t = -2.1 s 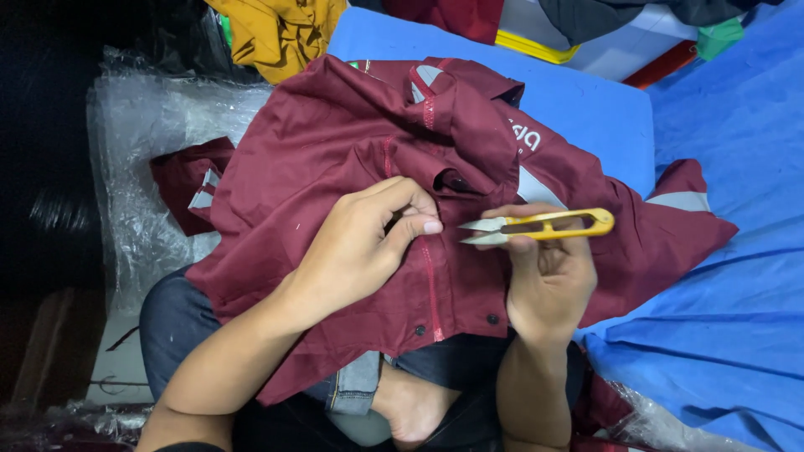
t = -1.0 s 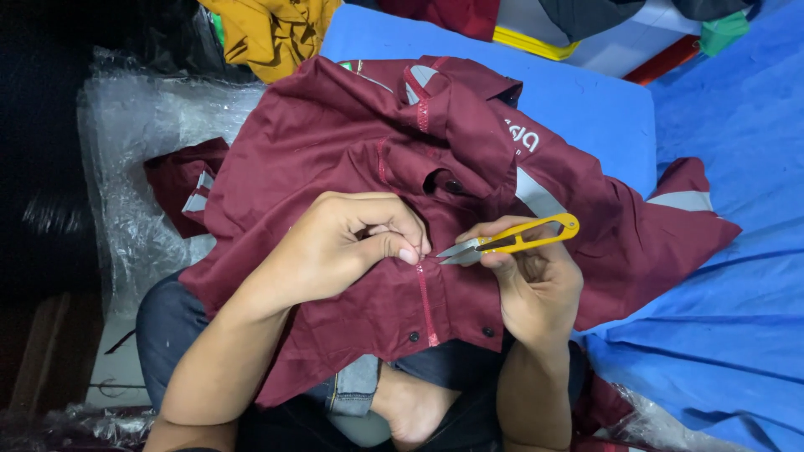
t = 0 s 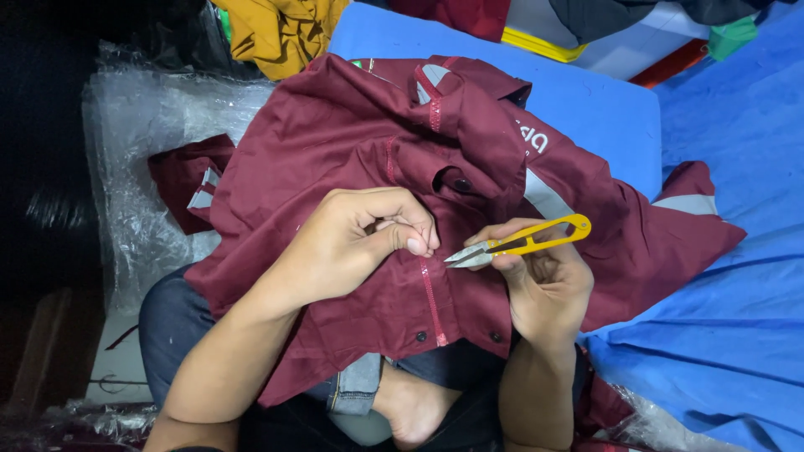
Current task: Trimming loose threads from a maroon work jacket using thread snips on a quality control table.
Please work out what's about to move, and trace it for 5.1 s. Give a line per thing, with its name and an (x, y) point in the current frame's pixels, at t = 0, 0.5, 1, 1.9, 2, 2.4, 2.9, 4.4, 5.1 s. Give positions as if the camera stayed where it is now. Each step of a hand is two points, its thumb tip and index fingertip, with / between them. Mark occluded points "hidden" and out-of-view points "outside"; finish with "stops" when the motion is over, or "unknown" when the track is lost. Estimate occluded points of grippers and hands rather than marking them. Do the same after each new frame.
yellow thread snips: (519, 242) (521, 242) (518, 243) (530, 240) (544, 244) (581, 295) (500, 265) (500, 362) (523, 246)
maroon work jacket: (433, 208) (433, 210) (433, 210) (433, 213) (433, 213) (433, 213) (439, 217) (430, 245) (435, 243)
left hand: (419, 234)/(425, 247) (426, 248)/(423, 264) (424, 242)/(423, 262) (365, 185)/(371, 199) (290, 152)/(300, 166) (248, 217)/(288, 199) (412, 440)/(391, 421) (414, 249)/(406, 236) (418, 232)/(427, 163)
right hand: (499, 255)/(499, 235) (495, 253)/(501, 230) (495, 252)/(499, 233) (513, 242)/(508, 228) (535, 238)/(520, 234) (530, 268)/(535, 247) (484, 246)/(500, 263) (476, 369)/(522, 376) (491, 224)/(509, 255)

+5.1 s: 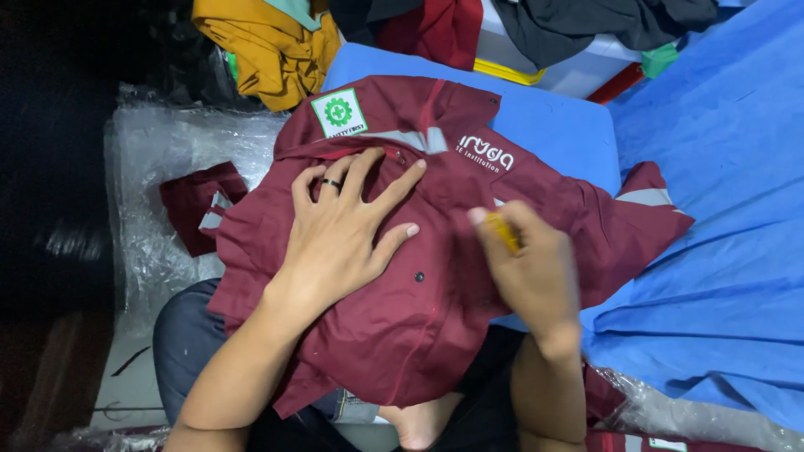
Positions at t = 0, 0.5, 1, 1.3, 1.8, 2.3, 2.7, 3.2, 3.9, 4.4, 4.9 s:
yellow thread snips: (504, 232) (542, 220) (521, 215) (510, 229) (500, 222) (494, 220) (500, 223) (499, 230) (503, 238) (522, 236) (525, 245)
left hand: (414, 225)/(419, 165) (449, 254)/(423, 194) (457, 286)/(422, 194) (452, 248)/(422, 205) (422, 216)/(428, 200) (421, 216)/(427, 200) (445, 235)/(431, 219) (440, 218)/(437, 206) (444, 210)/(447, 206) (439, 216)/(445, 211) (432, 222)/(437, 216)
right hand: (475, 215)/(493, 241) (521, 200)/(526, 208) (540, 179)/(485, 204) (509, 203)/(491, 208) (485, 198)/(484, 205) (466, 206)/(476, 202) (476, 204)/(484, 203) (476, 217)/(485, 211) (494, 236)/(483, 216) (506, 219)/(510, 213) (495, 226)/(512, 210)

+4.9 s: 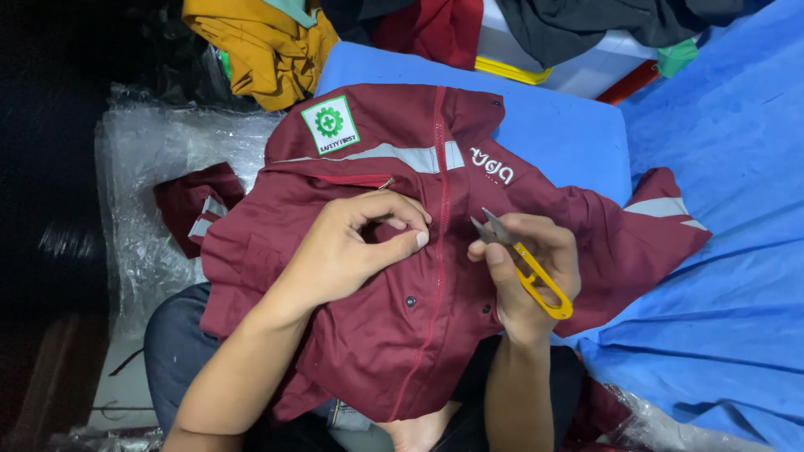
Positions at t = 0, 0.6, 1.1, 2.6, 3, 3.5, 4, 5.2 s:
yellow thread snips: (523, 264) (490, 266) (484, 275) (474, 254) (454, 238) (446, 233) (449, 243) (484, 255)
left hand: (422, 239)/(427, 232) (423, 242)/(425, 234) (425, 243)/(428, 235) (427, 243)/(427, 237) (427, 243)/(428, 237) (428, 244)/(430, 236) (424, 236)/(428, 228) (309, 177)/(307, 199)
right hand: (491, 243)/(510, 225) (442, 260)/(468, 230) (437, 253)/(455, 239) (455, 247)/(470, 227) (454, 242)/(459, 232) (455, 238)/(455, 231) (458, 249)/(457, 241) (468, 249)/(474, 238)

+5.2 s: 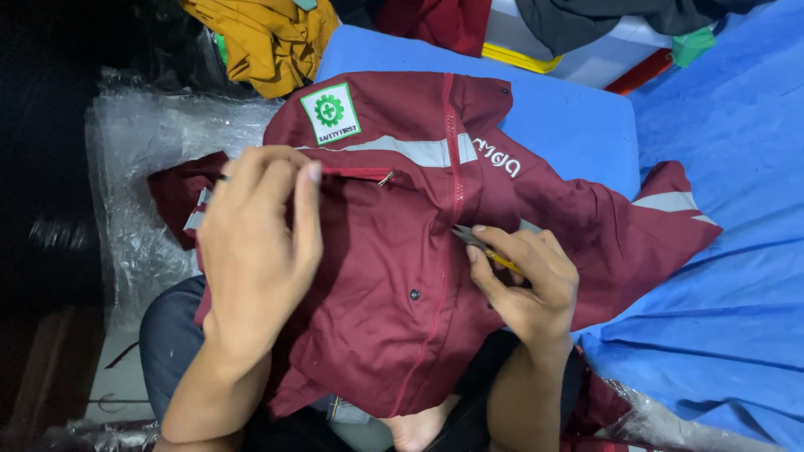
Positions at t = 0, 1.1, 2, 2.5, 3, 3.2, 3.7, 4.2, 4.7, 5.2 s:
yellow thread snips: (490, 251) (497, 255) (490, 264) (492, 263) (495, 262) (491, 267) (478, 284) (473, 285) (498, 279) (494, 278)
left hand: (309, 168)/(307, 191) (406, 304)/(398, 315) (408, 252)/(413, 265) (424, 286)/(429, 278) (402, 251)/(423, 253) (381, 195)/(389, 204) (416, 250)/(438, 237) (418, 250)/(440, 238) (418, 248)/(437, 237) (435, 248)/(419, 249)
right hand: (473, 244)/(480, 233) (470, 248)/(483, 231) (464, 260)/(473, 243) (467, 258)/(476, 241) (471, 256)/(480, 238) (468, 262)/(475, 245) (462, 286)/(462, 267) (455, 287)/(455, 266) (473, 276)/(485, 254) (472, 283)/(474, 258)

